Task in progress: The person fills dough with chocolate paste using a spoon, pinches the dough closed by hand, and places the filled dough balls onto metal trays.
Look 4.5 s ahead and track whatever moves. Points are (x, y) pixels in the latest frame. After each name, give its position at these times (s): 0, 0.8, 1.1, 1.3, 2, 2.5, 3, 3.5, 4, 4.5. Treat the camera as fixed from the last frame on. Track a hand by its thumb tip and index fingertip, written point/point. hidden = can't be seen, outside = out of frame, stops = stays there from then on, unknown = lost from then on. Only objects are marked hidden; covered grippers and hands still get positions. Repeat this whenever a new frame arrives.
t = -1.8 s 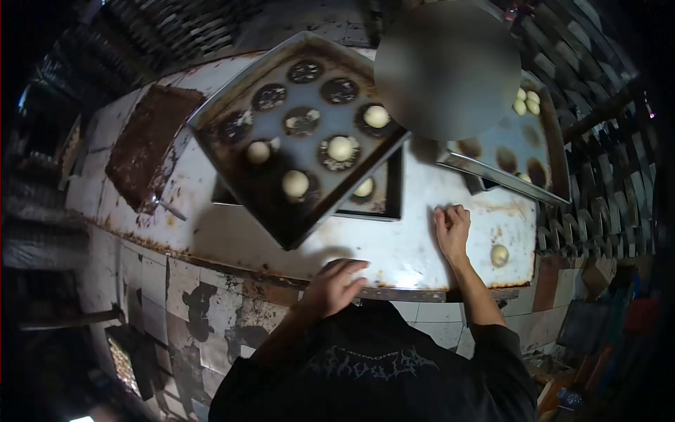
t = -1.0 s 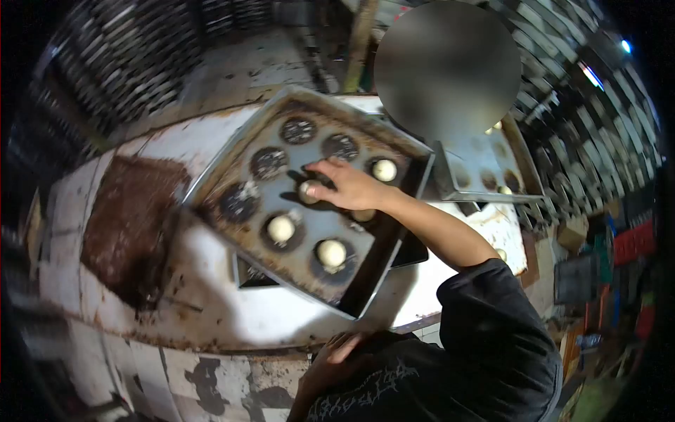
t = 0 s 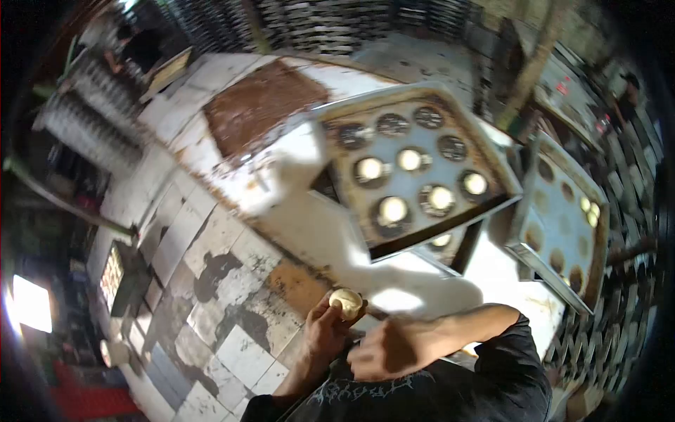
metal spoon: (256, 175) (197, 164) (233, 137) (228, 157) (252, 167) (256, 170) stops
dough ball: (345, 304) (274, 221) (255, 195) (259, 185) (217, 227) (290, 268) (450, 292) hidden hidden hidden
left hand: (333, 299)/(348, 288) (225, 209)/(226, 197) (206, 172)/(214, 168) (217, 161)/(223, 156) (159, 225)/(165, 212) (224, 269)/(230, 260) (480, 316)/(482, 302) (425, 316)/(430, 294) (368, 310)/(385, 299) (364, 301)/(379, 287)
right hand: (366, 357)/(365, 351) (199, 168)/(198, 164) (228, 127)/(224, 124) (226, 145)/(224, 141) (231, 184)/(236, 175) (238, 311)/(228, 299) (471, 351)/(476, 337) (458, 331)/(460, 329) (454, 325)/(459, 313) (454, 137)/(464, 132)

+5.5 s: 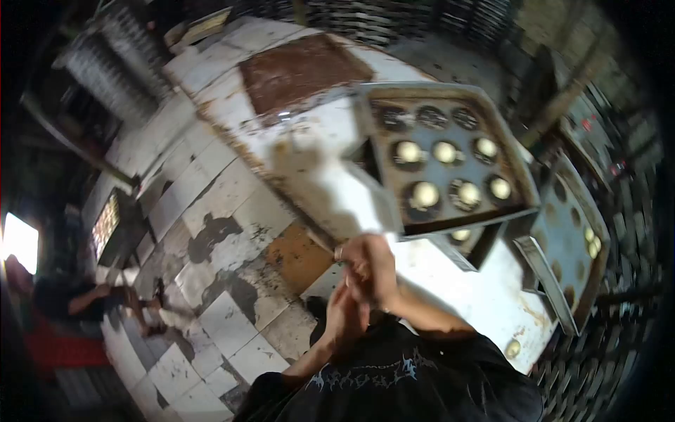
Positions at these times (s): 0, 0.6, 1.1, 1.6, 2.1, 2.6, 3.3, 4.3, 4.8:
metal spoon: (289, 127) (266, 108) (265, 77) (253, 93) (285, 116) (287, 133) stops
dough ball: hidden (217, 248) (238, 134) (237, 119) (177, 136) (226, 186) hidden (453, 192) (394, 113)
left hand: (359, 287)/(357, 267) (211, 243)/(212, 233) (226, 137)/(236, 133) (232, 116)/(242, 114) (162, 138)/(176, 127) (224, 186)/(235, 167) (498, 308)/(503, 293) (349, 265)/(367, 255) (360, 268)/(374, 259)
right hand: (355, 257)/(348, 246) (262, 118)/(267, 115) (274, 72)/(275, 73) (257, 82)/(261, 85) (283, 126)/(283, 122) (213, 200)/(216, 188) (490, 326)/(495, 317) (454, 192)/(456, 174) (436, 120)/(452, 103)

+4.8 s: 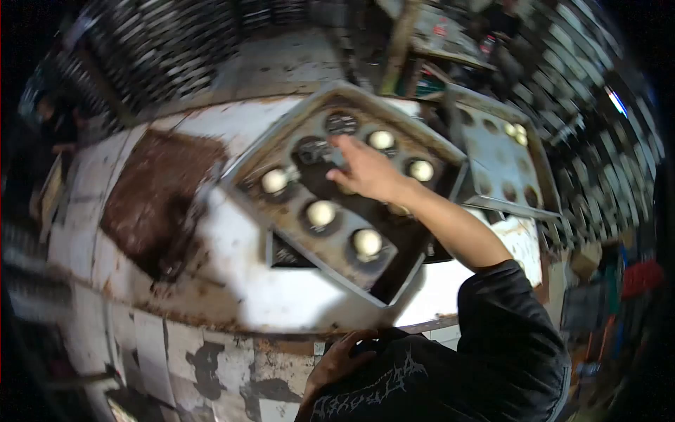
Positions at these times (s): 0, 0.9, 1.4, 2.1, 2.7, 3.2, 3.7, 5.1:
metal spoon: (198, 277) (198, 277) (198, 277) (174, 272) (155, 268) (145, 267) (200, 269) (200, 269)
dough ball: hidden (488, 152) (315, 405) (193, 303) (174, 316) (133, 365) (250, 392) hidden
left hand: (372, 351)/(373, 332) (467, 293)/(468, 273) outside/(280, 416) (176, 321)/(172, 305) (162, 319)/(164, 308) (116, 391)/(108, 362) (230, 421)/(209, 394) (444, 322)/(432, 308)
right hand: (331, 173)/(335, 139) (509, 156)/(520, 148) outside (137, 274)/(137, 273) (146, 257)/(150, 256) (152, 273)/(147, 273) (207, 419)/(212, 413) (489, 257)/(493, 260)

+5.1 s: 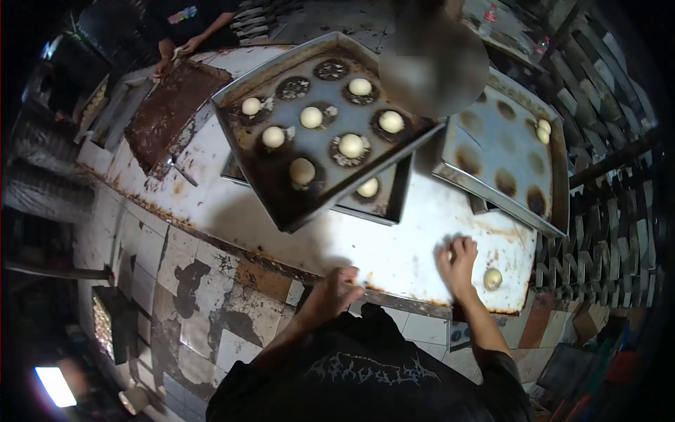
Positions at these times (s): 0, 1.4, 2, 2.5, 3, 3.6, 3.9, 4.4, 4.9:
metal spoon: (179, 170) (179, 170) (179, 170) (179, 170) (179, 170) (179, 170) (153, 168) (156, 164) (159, 160)
dough ball: hidden hidden hidden hidden (355, 213) (161, 291) (163, 222) (141, 185) (107, 191)
right hand: (447, 243)/(453, 249) (513, 107)/(521, 97) (517, 104)/(526, 102) (543, 139)/(543, 133) (346, 233)/(347, 204) (165, 202)/(169, 190) (145, 172)/(146, 169) (155, 141)/(156, 140) (155, 163)/(153, 162)

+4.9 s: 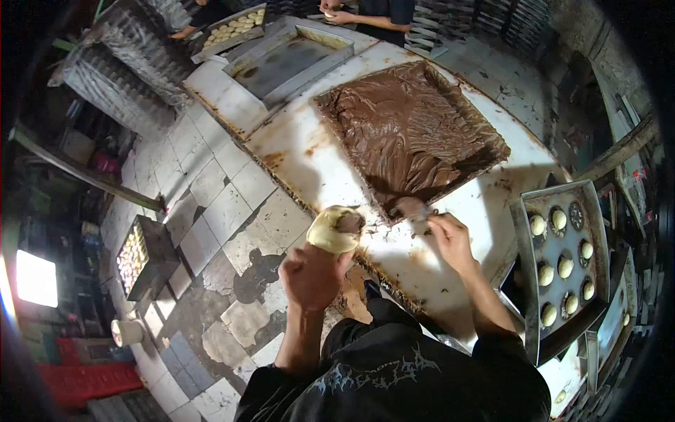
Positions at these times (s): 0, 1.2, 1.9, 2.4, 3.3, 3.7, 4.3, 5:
metal spoon: (420, 213) (432, 252) stops
metal baking tray with brown spots: (610, 322) (610, 322) (610, 322) (610, 322) (611, 323) (618, 323) (555, 284) (570, 259)
dough ball: (336, 229) (535, 388) (574, 355) (598, 328) (603, 240) (603, 240) hidden hidden
dough ball: (625, 319) (625, 319) (625, 319) (625, 319) (625, 319) (625, 319) (619, 292) (603, 252)
left hand: (310, 249)/(334, 210) (549, 401)/(549, 390) (523, 401)/(531, 385) (501, 381)/(503, 361) (599, 339)/(604, 320) (613, 349)/(619, 334) (534, 283)/(532, 265) (543, 283)/(544, 261)
right hand: (430, 226)/(424, 221) (531, 420)/(537, 415) (568, 357)/(563, 360) (602, 331)/(603, 323) (608, 370)/(607, 370) (605, 385)/(612, 371) (599, 335)/(606, 314) (616, 259)/(619, 255)

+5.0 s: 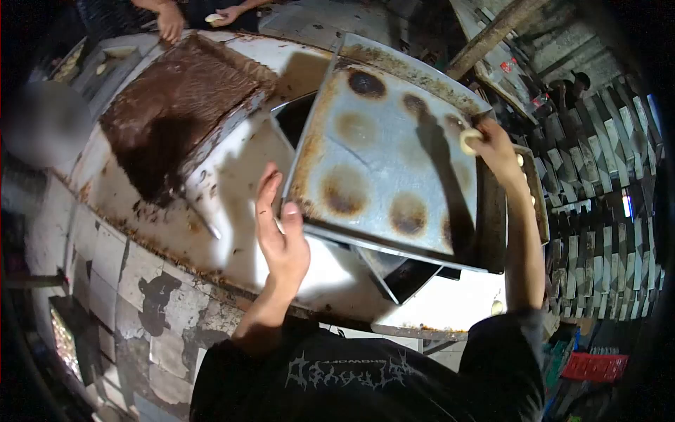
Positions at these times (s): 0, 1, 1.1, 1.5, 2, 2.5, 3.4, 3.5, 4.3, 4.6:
metal spoon: (200, 216) (194, 189) (169, 190) (133, 150) (130, 184) (185, 179) (209, 197) stops
metal baking tray with brown spots: (395, 158) (412, 144) stops
dough ball: (469, 141) (189, 261) (183, 244) (161, 223) (126, 208) (103, 266) (260, 391) (300, 383) hidden hidden
left hand: (289, 201)/(275, 172) (163, 271)/(156, 249) (152, 248)/(152, 227) (117, 224)/(130, 202) (87, 212)/(102, 193) (87, 289)/(80, 254) (267, 411)/(255, 387) (309, 403)/(297, 380) (405, 346)/(403, 316) (404, 358)/(416, 332)
right hand: (471, 133)/(477, 128) (185, 205)/(186, 197) (158, 206)/(156, 200) (127, 146)/(130, 145) (117, 189)/(117, 182) (189, 195)/(182, 185) (284, 415)/(273, 413) (334, 407)/(321, 411) (455, 309)/(456, 304) (446, 304)/(449, 299)

